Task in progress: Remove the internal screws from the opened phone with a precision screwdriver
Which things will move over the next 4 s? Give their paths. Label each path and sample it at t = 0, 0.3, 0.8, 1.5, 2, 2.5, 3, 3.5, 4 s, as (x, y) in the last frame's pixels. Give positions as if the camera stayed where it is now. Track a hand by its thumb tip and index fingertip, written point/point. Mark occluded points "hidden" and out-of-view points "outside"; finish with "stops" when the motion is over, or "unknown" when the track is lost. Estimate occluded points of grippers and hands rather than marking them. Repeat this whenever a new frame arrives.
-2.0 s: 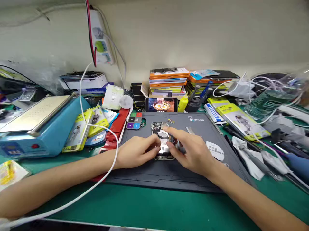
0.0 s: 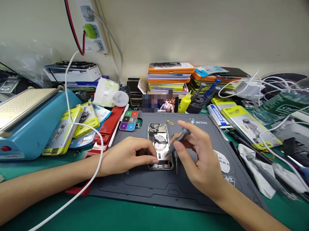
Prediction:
left hand: (159, 160)/(155, 161) (157, 157)/(157, 159) (157, 157)/(158, 162) (157, 158)/(159, 163) (156, 159)/(160, 161) (155, 153)/(158, 154) (155, 153)/(158, 156) (156, 156)/(159, 158) (157, 158)/(160, 159)
right hand: (178, 143)/(179, 120) (184, 136)/(186, 116) (178, 140)/(183, 119) (175, 136)/(176, 119) (172, 135)/(174, 121) (172, 132)/(181, 127) (171, 132)/(179, 127) (170, 133)/(177, 125) (170, 134)/(176, 125)

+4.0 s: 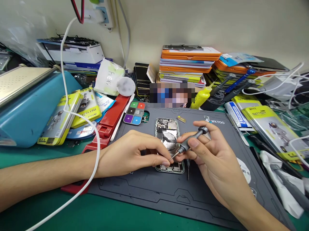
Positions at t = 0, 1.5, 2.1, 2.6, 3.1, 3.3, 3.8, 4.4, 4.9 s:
gray precision screwdriver: (190, 141) (191, 142) (185, 149) (178, 153) (177, 155) (176, 155) (174, 155) (175, 157) (174, 158)
left hand: (169, 163)/(173, 165) (168, 160)/(171, 163) (161, 140)/(152, 149) (161, 143)/(153, 151) (160, 145)/(152, 152) (160, 146)/(154, 153) (160, 147)/(154, 154) (160, 146)/(154, 153) (160, 147)/(151, 154)
right hand: (188, 135)/(194, 124) (191, 134)/(193, 122) (175, 156)/(184, 134) (176, 162)/(181, 138) (185, 158)/(178, 139) (186, 161)/(177, 141) (185, 161)/(174, 140) (183, 163)/(171, 144) (181, 165)/(169, 148)

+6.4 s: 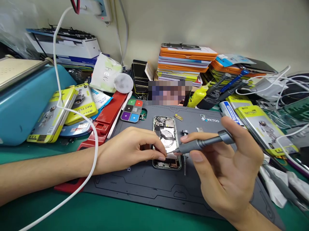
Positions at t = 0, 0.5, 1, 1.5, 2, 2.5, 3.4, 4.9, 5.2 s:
gray precision screwdriver: (200, 144) (199, 144) (200, 142) (203, 141) (201, 140) (199, 141) (192, 137) (183, 158) (183, 159)
left hand: (166, 157)/(166, 158) (165, 155)/(165, 157) (166, 154)/(166, 155) (165, 154)/(166, 157) (164, 154)/(167, 156) (165, 155)/(167, 156) (166, 159)/(170, 160) (158, 147)/(151, 153) (158, 147)/(153, 153)
right hand: (192, 152)/(228, 118) (190, 151)/(223, 118) (193, 150)/(224, 116) (199, 147)/(224, 115) (199, 148)/(221, 115) (197, 147)/(216, 116) (197, 138)/(203, 112) (184, 163)/(178, 142) (192, 165)/(181, 143)

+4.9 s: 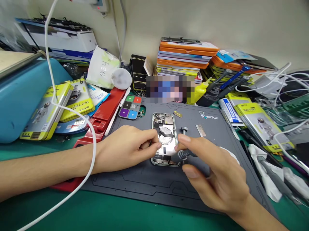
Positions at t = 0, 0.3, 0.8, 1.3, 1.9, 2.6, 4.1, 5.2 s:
left hand: (157, 143)/(150, 150) (157, 143)/(152, 150) (157, 145)/(153, 150) (158, 145)/(150, 151) (158, 143)/(154, 149) (156, 134)/(141, 144) (158, 167)/(161, 158) (159, 170)/(160, 161)
right hand: (184, 160)/(178, 138) (191, 162)/(181, 139) (193, 158)/(180, 142) (189, 160)/(177, 145) (185, 160)/(175, 146) (181, 158)/(178, 138) (243, 113)/(230, 113) (280, 169)/(272, 174)

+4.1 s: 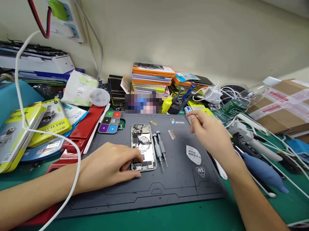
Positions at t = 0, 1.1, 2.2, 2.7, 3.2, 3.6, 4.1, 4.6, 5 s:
gray precision screwdriver: hidden (229, 151) (178, 146) (173, 148) (147, 141) (150, 145) (143, 146) (143, 150) (138, 155)
left hand: (138, 172)/(140, 164) (138, 174)/(140, 166) (139, 160)/(131, 167) (132, 142)/(128, 148) (133, 146)/(126, 153) stops
right hand: (193, 117)/(188, 118) (221, 153)/(219, 158) (174, 148)/(173, 144) (167, 151)/(169, 137) (142, 147)/(147, 122) (144, 154)/(146, 132) (138, 154)/(137, 132) (140, 157)/(136, 135) (133, 160)/(126, 143)

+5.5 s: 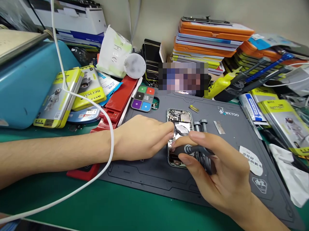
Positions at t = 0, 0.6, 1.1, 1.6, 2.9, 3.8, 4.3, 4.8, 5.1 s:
gray precision screwdriver: (189, 150) (191, 151) (207, 139) (211, 145) (194, 164) (223, 146) (224, 149) (243, 135) (254, 125)
left hand: (170, 135)/(162, 139) (169, 135)/(164, 139) (172, 141)/(174, 144) (172, 143)/(176, 146) (174, 139)/(163, 146) (179, 153)/(179, 156) (179, 138)/(173, 142) (177, 142)/(170, 146) (179, 144)/(173, 146)
right hand: (182, 153)/(188, 133) (193, 160)/(193, 132) (197, 146)/(223, 112) (202, 152)/(229, 120) (198, 175)/(193, 148) (206, 148)/(244, 120) (210, 152)/(247, 125) (235, 138)/(273, 102) (241, 129)/(287, 96)

